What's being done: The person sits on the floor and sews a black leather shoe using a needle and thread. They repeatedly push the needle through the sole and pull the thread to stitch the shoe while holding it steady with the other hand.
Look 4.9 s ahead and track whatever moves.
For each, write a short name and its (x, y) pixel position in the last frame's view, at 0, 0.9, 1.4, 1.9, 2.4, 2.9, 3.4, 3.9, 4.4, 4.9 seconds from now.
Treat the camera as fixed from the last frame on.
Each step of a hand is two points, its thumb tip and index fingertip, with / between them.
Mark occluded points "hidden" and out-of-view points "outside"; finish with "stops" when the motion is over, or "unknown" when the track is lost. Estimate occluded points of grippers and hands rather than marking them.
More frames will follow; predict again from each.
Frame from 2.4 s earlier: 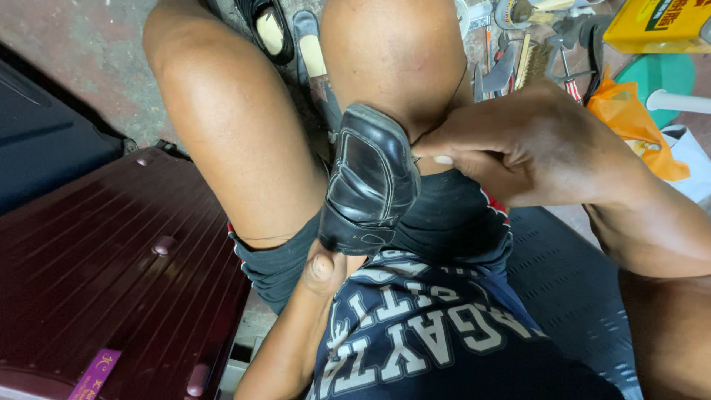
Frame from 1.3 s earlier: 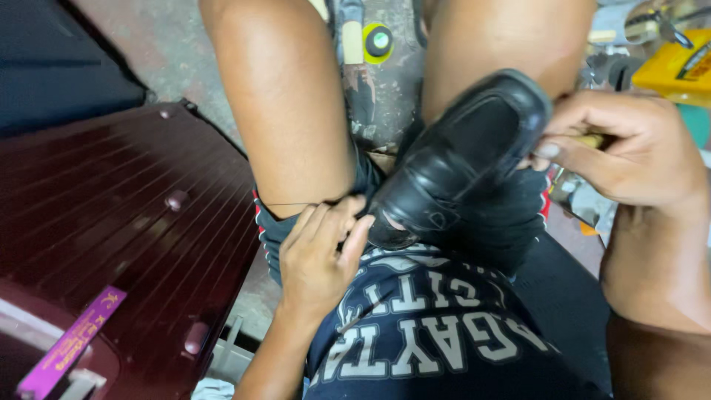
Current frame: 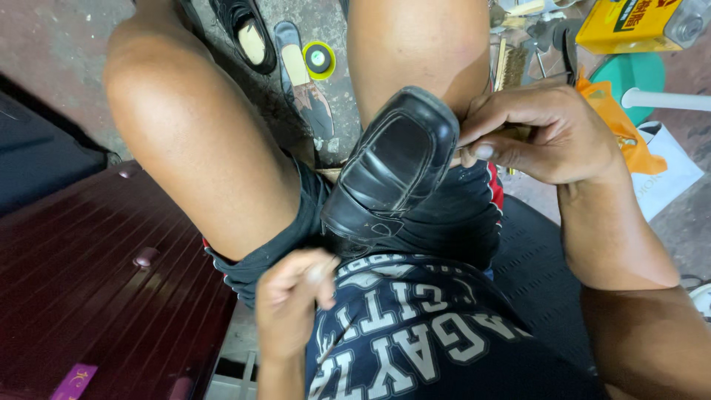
black leather strap shoe: (393, 169) (398, 167) (390, 159) (387, 160) (374, 169) (354, 178) (375, 133) stops
wooden-handled sewing awl: (489, 141) hidden hidden hidden hidden (476, 150) (498, 144) (510, 148) (526, 153) (506, 95)
black sewing thread: hidden hidden hidden hidden hidden (460, 107) (433, 140) (462, 108) (486, 117) (486, 187)
left hand: (316, 269)/(327, 260) (367, 211)/(379, 186) (350, 195)/(368, 177) (351, 195)/(367, 178) (335, 209)/(344, 192) (312, 227)/(320, 211) (282, 232)/(266, 203) (455, 171)/(456, 167) (443, 173)/(473, 122) (485, 199)/(500, 123)
right hand: (475, 147)/(465, 139) (510, 149)/(485, 147) (490, 156)/(488, 154) (482, 162)/(500, 159) (471, 164)/(474, 148) (447, 179)/(496, 147) (461, 168)/(508, 143) (449, 218)/(486, 163) (489, 182)/(496, 180) (540, 81)/(541, 75)

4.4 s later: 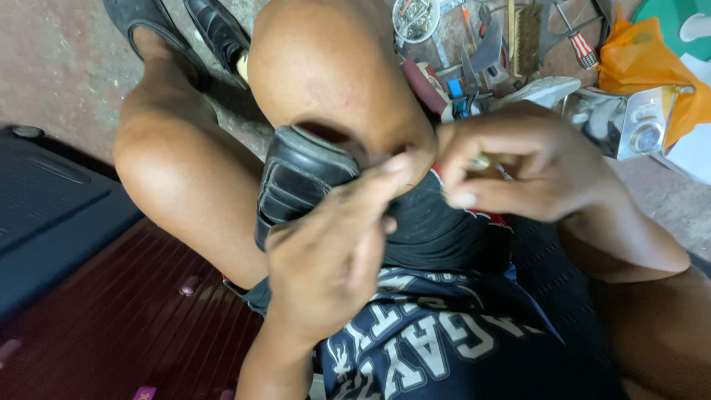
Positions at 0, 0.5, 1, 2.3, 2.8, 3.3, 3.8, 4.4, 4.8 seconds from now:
wooden-handled sewing awl: (480, 162) (472, 89) hidden (405, 134) (399, 137) (392, 146) (452, 156) (380, 144) (415, 101)
black sewing thread: (402, 150) (425, 212) (414, 214) hidden hidden hidden (388, 125) (373, 129) (391, 132)
left hand: (378, 206)/(384, 161) (434, 221)/(399, 166) (441, 226)/(387, 152) (251, 296)/(256, 332) (242, 302)/(234, 311) (298, 244)/(297, 261) (288, 231)/(304, 238) (305, 237)/(293, 243) (303, 235)/(309, 237)
right hand: (447, 197)/(453, 195) (507, 67)/(505, 61) (548, 110)/(521, 81) (354, 165)/(369, 110) (344, 169)/(361, 97) (345, 187)/(358, 115) (405, 209)/(383, 86) (340, 200)/(354, 162) (389, 122)/(396, 143)

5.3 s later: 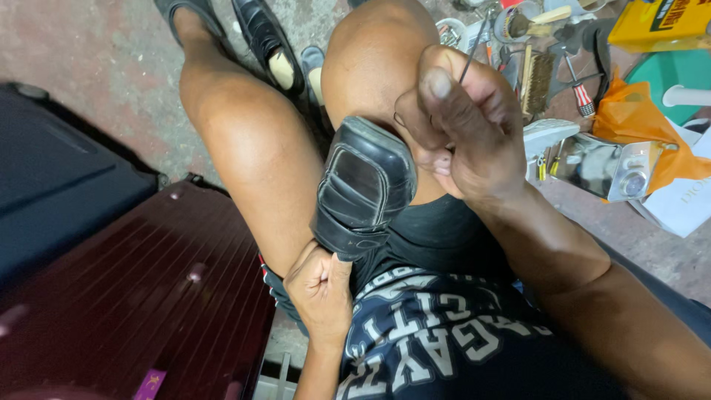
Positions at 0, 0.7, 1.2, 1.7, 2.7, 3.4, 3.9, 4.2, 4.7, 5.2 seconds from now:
black leather strap shoe: (362, 189) (391, 165) (367, 156) (344, 175) (266, 214) (348, 146) (391, 98) (400, 92) (383, 101) (336, 114)
wooden-handled sewing awl: (464, 72) (497, 83) (473, 99) (427, 108) hidden (409, 168) (434, 143) (448, 131) (433, 130) hidden
black sewing thread: (400, 120) (435, 110) (478, 103) (525, 96) stops
left hand: (347, 244)/(333, 277) (446, 171)/(353, 101) (399, 188)/(326, 116) (363, 243)/(352, 187) (228, 281)/(271, 199) (287, 212)/(349, 129) (317, 134)/(385, 96) (339, 135)/(396, 84) (305, 145)/(379, 107) (261, 192)/(336, 117)
right hand: (447, 75)/(442, 122) (490, 83)/(478, 126) (477, 48)/(465, 87) (396, 109)/(396, 127) (289, 210)/(265, 145) (397, 109)/(363, 80) (438, 71)/(398, 51) (450, 71)/(413, 58) (437, 68)/(402, 59) (391, 108)/(369, 75)

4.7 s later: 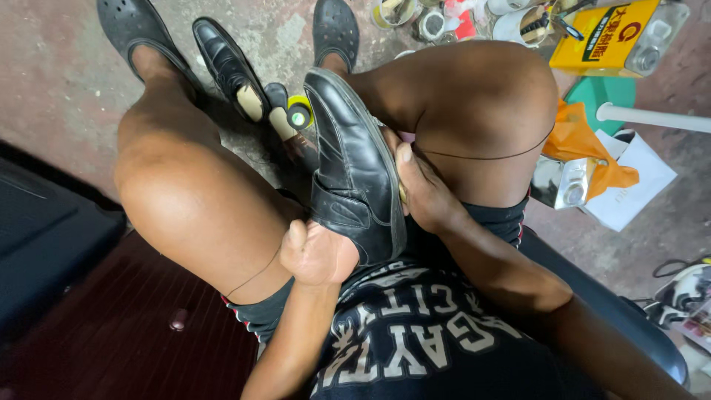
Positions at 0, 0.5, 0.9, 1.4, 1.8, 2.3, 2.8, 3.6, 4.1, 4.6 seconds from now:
black leather strap shoe: (355, 169) (314, 189) (308, 209) (312, 198) (303, 197) (337, 202) (344, 190) (356, 219) (352, 227) (345, 227)
black sewing thread: (487, 158) (487, 158) (487, 158) (487, 158) (487, 158) (487, 158) (487, 158) (460, 183) (469, 183) (481, 182)
left hand: (288, 220)/(352, 167) (250, 272)/(314, 187) (230, 268)/(308, 188) (225, 236)/(308, 183) (213, 253)/(298, 173) (341, 300)/(359, 211) (408, 289)/(383, 229) (217, 233)/(167, 222) (183, 234)/(173, 227) (180, 241)/(153, 232)
right hand: (403, 146)/(370, 124) (364, 188)/(341, 142) (341, 208)/(323, 158) (347, 199)/(327, 153) (349, 197)/(325, 156) (380, 167)/(341, 153) (390, 149)/(329, 158) (344, 157)/(306, 194) (344, 177)/(298, 202) (351, 167)/(304, 195)

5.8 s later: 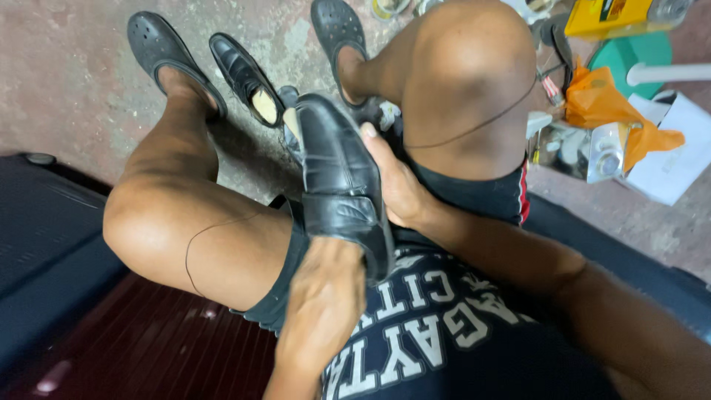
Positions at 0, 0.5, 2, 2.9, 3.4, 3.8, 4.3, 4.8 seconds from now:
black leather strap shoe: (342, 183) (341, 196) (363, 214) (357, 214) (361, 211) (369, 215) (357, 217) (355, 216)
wooden-handled sewing awl: hidden hidden (359, 117) (335, 117) (341, 121) (373, 115) (347, 121) (339, 120)
left hand: (350, 271)/(353, 253) (381, 229)/(374, 200) (384, 256)/(384, 225) (386, 245)/(387, 213) (386, 244)/(387, 212) (379, 253)/(378, 235) (383, 251)/(383, 214) (383, 246)/(383, 212)
right hand: (365, 128)/(325, 135) (367, 134)/(331, 115) (384, 124)/(341, 121) (364, 132)/(328, 129) (369, 132)/(333, 129) (395, 129)/(361, 122) (374, 134)/(339, 128) (363, 139)/(330, 132)

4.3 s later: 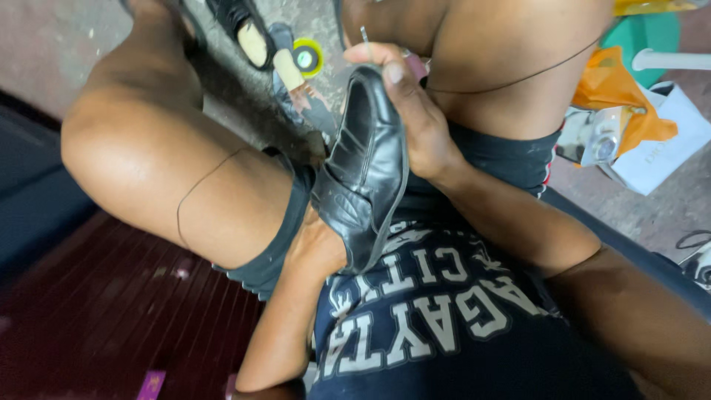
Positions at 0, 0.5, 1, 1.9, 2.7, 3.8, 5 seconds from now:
black leather strap shoe: (362, 170) (361, 168) (367, 179) (360, 187) (364, 177) (336, 204) (377, 199)
wooden-handled sewing awl: (368, 48) (361, 42) (384, 59) (362, 81) (377, 56) hidden hidden
left hand: (384, 212)/(388, 171) (385, 207)/(388, 169) (365, 223)/(359, 198) (387, 207)/(378, 164) (384, 214)/(374, 175) (374, 199)/(366, 155) (392, 242)/(389, 200)
right hand: (402, 66)/(354, 59) (391, 66)/(345, 60) (401, 81)/(363, 72) (394, 106)/(340, 83) (407, 68)/(350, 65) (433, 162)/(402, 136) (486, 148)/(457, 128)

